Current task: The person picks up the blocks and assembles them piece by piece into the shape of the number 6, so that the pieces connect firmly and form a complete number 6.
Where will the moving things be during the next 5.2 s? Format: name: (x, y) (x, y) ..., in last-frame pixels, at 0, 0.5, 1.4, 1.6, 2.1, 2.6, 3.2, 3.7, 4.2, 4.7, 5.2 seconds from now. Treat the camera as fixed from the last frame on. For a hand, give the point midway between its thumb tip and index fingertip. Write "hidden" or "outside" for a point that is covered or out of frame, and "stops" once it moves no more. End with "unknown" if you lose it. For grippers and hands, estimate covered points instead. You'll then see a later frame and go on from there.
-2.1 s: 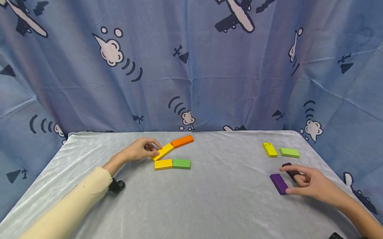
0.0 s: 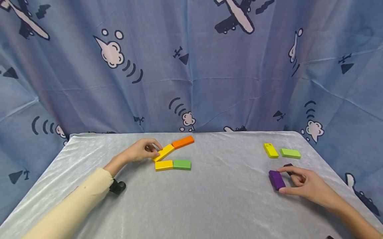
purple block: (277, 181) (268, 176) (240, 168) (233, 168) (219, 173) (206, 175) (199, 178) (193, 179) stops
right hand: (284, 178) (275, 175) (247, 167) (242, 168) (226, 171) (213, 175) (205, 178) (199, 179) stops

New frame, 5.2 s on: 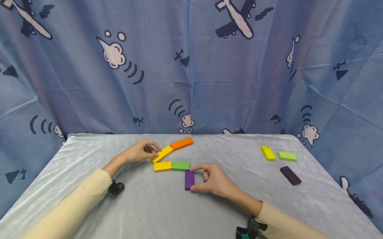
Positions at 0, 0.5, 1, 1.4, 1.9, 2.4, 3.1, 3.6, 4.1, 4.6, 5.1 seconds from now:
right hand: (198, 180) (197, 179) (197, 180) (211, 173) (249, 171) (283, 173) (303, 170) (305, 166) (301, 159) (296, 156) (294, 156)

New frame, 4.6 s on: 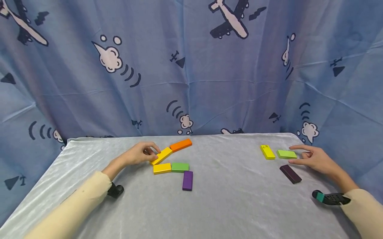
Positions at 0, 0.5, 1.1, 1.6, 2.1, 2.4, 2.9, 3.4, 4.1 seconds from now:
light green block: (287, 154) (287, 154) (290, 153) (291, 152) (283, 149) (273, 148) (256, 151) (237, 160) (222, 173)
right hand: (296, 154) (294, 154) (297, 154) (298, 154) (289, 151) (280, 150) (263, 153) (246, 161) (230, 173)

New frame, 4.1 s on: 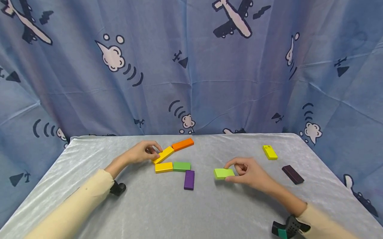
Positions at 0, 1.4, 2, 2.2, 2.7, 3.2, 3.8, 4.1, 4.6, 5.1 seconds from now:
light green block: (224, 174) (192, 193) (181, 198) (179, 197) (176, 198) stops
right hand: (232, 174) (199, 193) (188, 197) (186, 197) (183, 198) (186, 196) (185, 195) (186, 194) (187, 193) (214, 175)

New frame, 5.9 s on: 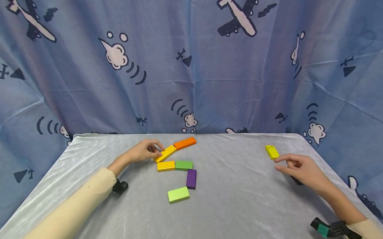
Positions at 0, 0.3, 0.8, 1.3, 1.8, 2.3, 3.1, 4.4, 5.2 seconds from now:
dark brown block: (297, 181) (297, 181) (297, 181) (297, 175) (295, 175) (286, 171) (261, 165) (217, 171) (194, 175)
right hand: (281, 164) (291, 164) (302, 169) (302, 173) (301, 173) (292, 169) (267, 164) (225, 169) (201, 174)

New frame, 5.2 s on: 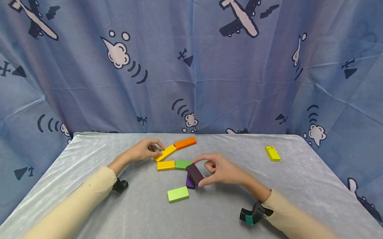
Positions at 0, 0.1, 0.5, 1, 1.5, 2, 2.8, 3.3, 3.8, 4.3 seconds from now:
dark brown block: (195, 175) (193, 175) (182, 178) (166, 184) (159, 188) stops
right hand: (202, 174) (199, 175) (189, 179) (173, 183) (165, 187) (163, 190) (163, 191) (163, 191) (164, 186) (164, 188)

